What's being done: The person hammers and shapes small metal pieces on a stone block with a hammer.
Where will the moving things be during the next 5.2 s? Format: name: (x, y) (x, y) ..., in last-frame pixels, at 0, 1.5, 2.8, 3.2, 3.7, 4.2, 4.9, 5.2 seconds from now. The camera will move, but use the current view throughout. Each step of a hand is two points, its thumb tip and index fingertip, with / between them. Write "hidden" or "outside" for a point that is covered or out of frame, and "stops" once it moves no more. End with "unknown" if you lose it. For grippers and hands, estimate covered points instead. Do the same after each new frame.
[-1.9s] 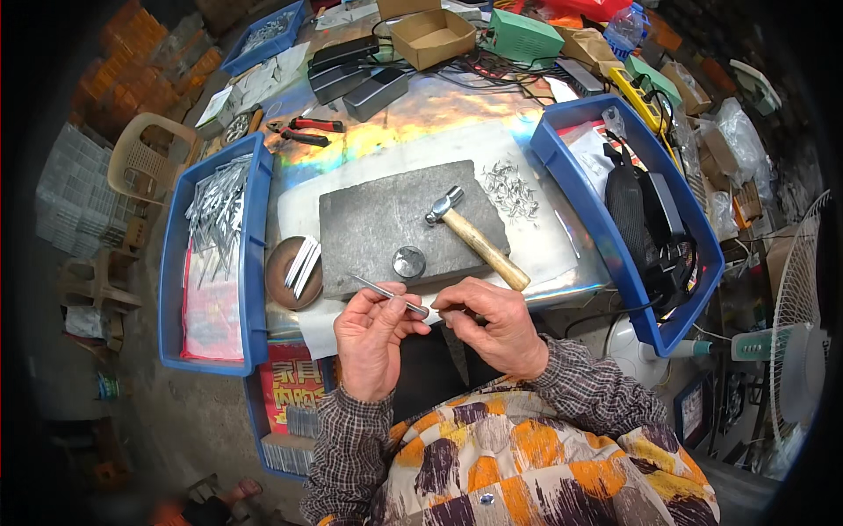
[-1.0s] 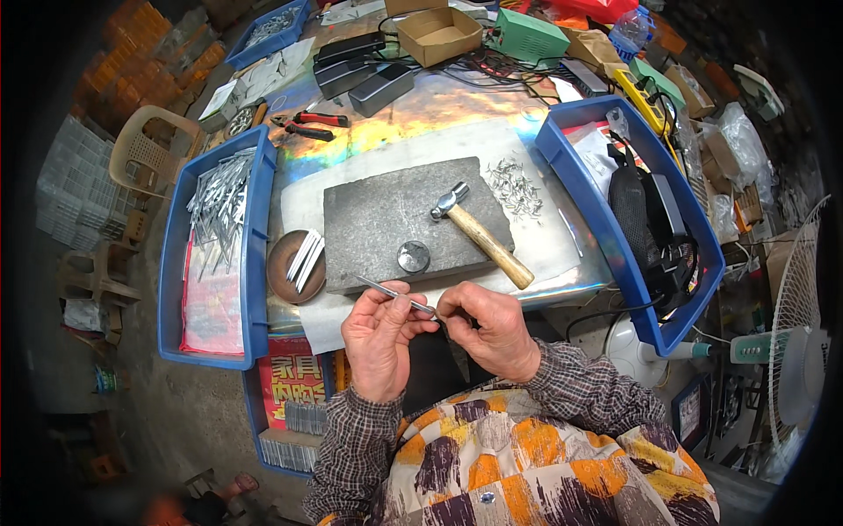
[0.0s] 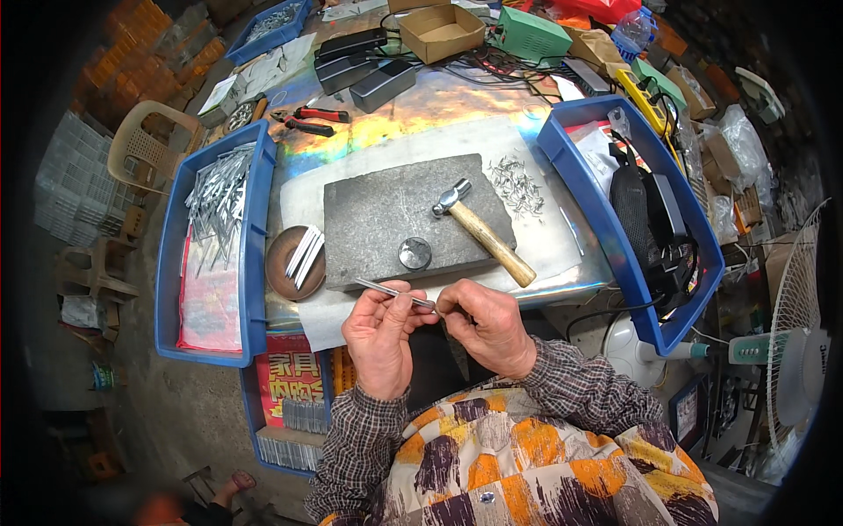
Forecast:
wooden-handled ball-peen hammer: (481, 231) (481, 231) (481, 231) (481, 231) (481, 231) (481, 231) (471, 270) (469, 272)
slim tapered silver metal piece: (396, 293) (395, 294) (383, 247) (397, 254) (414, 263) (422, 266) (426, 269) (429, 272)
left hand: (403, 295)/(403, 285) (405, 297)/(406, 286) (392, 249)/(394, 242) (406, 261)/(400, 247) (407, 260)/(406, 243) (406, 254)/(401, 241) (407, 257)/(404, 249) (408, 255)/(403, 248)
right hand: (448, 309)/(446, 305) (444, 307)/(448, 301) (459, 289)/(463, 283) (406, 259)/(402, 237) (425, 289)/(416, 271) (464, 281)/(459, 248) (503, 298)/(501, 274) (497, 297)/(491, 278)

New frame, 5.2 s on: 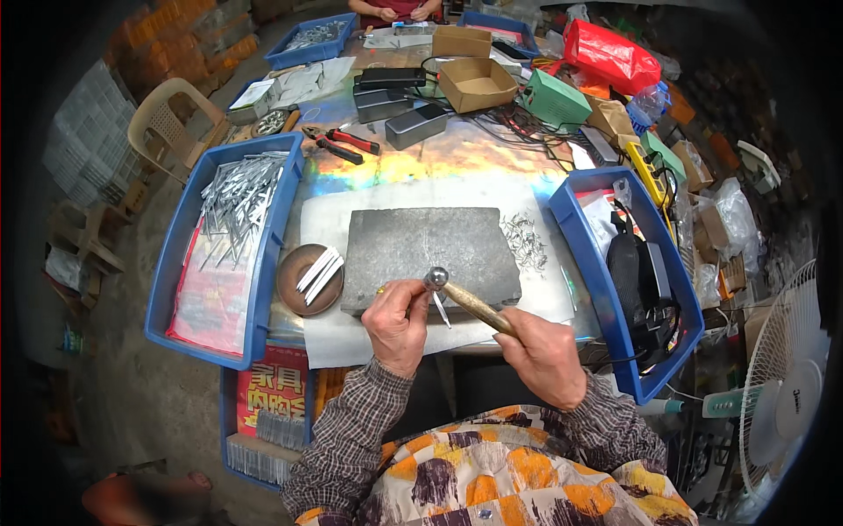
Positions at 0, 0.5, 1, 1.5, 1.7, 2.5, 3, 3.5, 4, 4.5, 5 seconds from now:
wooden-handled ball-peen hammer: (482, 310) (488, 303) (502, 294) (496, 272) stops
slim tapered silver metal piece: (440, 306) (437, 300) (421, 292) (381, 288) (383, 301) (435, 336) (438, 338) (316, 271) stops
left hand: (424, 288)/(420, 281) (422, 285)/(421, 276) (411, 278)/(412, 269) (392, 279)/(394, 276) (393, 292)/(394, 288) (433, 340)/(437, 326) (440, 358)/(443, 346) (314, 291)/(311, 286) (290, 272)/(292, 268) (234, 250)/(230, 244) (218, 253)/(216, 245)
right hand: (503, 336)/(501, 318) (503, 336)/(505, 318) (512, 320)/(516, 305) (511, 304)/(519, 278) (505, 306)/(514, 277) (422, 329)/(432, 324) (430, 309)/(431, 329) (452, 326)/(448, 331) (468, 331)/(466, 336) (473, 332)/(471, 333) (547, 272)/(548, 269)

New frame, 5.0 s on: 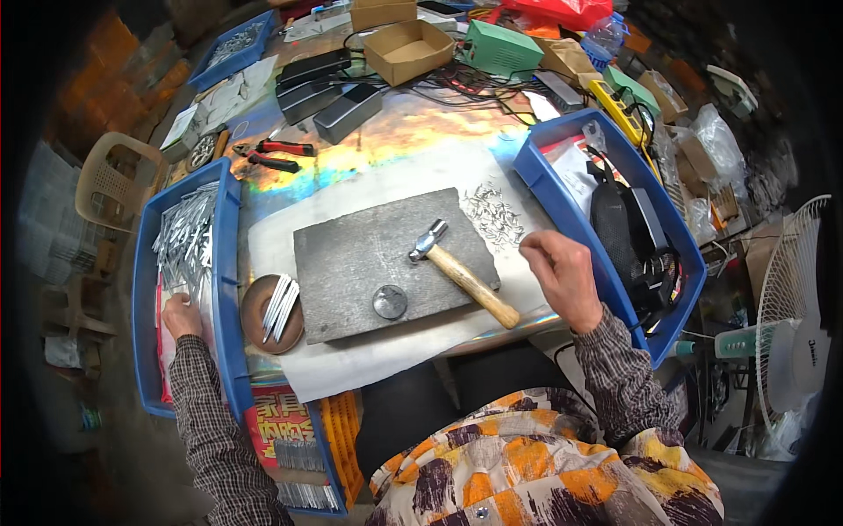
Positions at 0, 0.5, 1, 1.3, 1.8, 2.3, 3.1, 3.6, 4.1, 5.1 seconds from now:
slim tapered silver metal piece: hidden (180, 302) (247, 296) (298, 306) (305, 301) (315, 318) (384, 337) (388, 338) (385, 339) (360, 322)
left hand: (187, 303)/(184, 295) (185, 312)/(183, 302) (260, 309)/(258, 299) (311, 309)/(307, 301) (322, 310)/(318, 302) (339, 323)/(335, 314) (393, 343)/(393, 328) (394, 344)/(393, 330) unknown
right hand: (525, 252)/(526, 248) (532, 253)/(530, 251) (526, 252)/(528, 255) (528, 250)/(528, 249) (529, 256)/(531, 254) (515, 264)/(515, 258) (437, 355)/(439, 348) (437, 352)/(442, 345) (438, 350)/(441, 345) (437, 337)/(441, 330)

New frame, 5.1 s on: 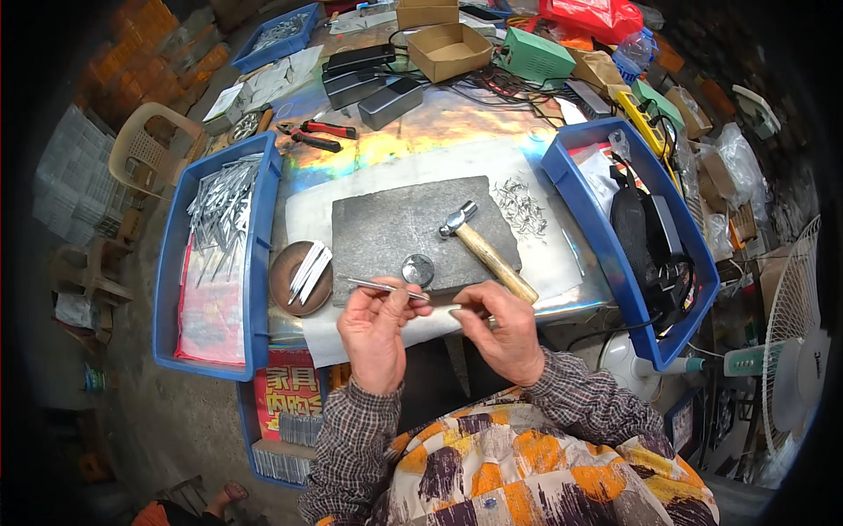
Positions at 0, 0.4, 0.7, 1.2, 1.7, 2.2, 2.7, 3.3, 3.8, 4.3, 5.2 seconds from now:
wooden-handled ball-peen hammer: (485, 251) (485, 251) (485, 251) (485, 251) (485, 251) (485, 251) (491, 248) (466, 289) (469, 292) (500, 259) (485, 250)
slim tapered silver metal piece: (387, 288) (379, 263) (380, 263) (404, 268) (411, 272) (418, 275) (429, 281) (425, 287) (425, 289) (404, 277) (390, 300)
left hand: (399, 290)/(399, 282) (393, 264)/(392, 257) (396, 263)/(395, 259) (406, 269)/(403, 262) (406, 274)/(405, 259) (409, 273)/(406, 258) (409, 269)/(407, 260) (409, 272)/(405, 264) (406, 271)/(405, 263) (394, 266)/(395, 256) (393, 289)/(397, 284)
right hand: (458, 309)/(463, 302) (478, 303)/(481, 299) (477, 304)/(480, 300) (459, 293)/(461, 279) (418, 295)/(413, 283) (438, 310)/(428, 285) (522, 278)/(517, 252) (502, 314)/(497, 293) (496, 316)/(498, 304) (516, 290)/(521, 273) (481, 302)/(480, 268)

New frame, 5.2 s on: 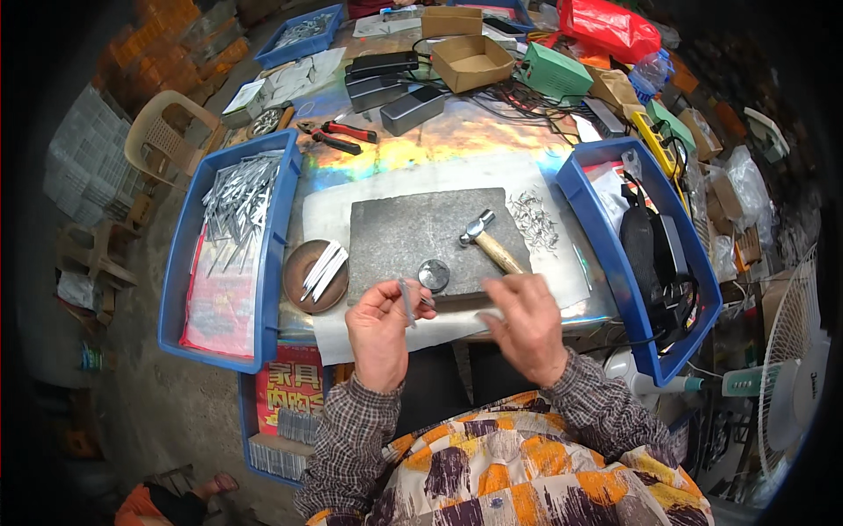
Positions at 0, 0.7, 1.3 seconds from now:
slim tapered silver metal piece: (407, 301) (442, 333) (326, 263)
left hand: (412, 290)/(415, 286) (440, 337)/(442, 321) (321, 282)/(319, 277)
right hand: (495, 309)/(497, 276) (456, 321)/(453, 316) (466, 331)/(463, 319)

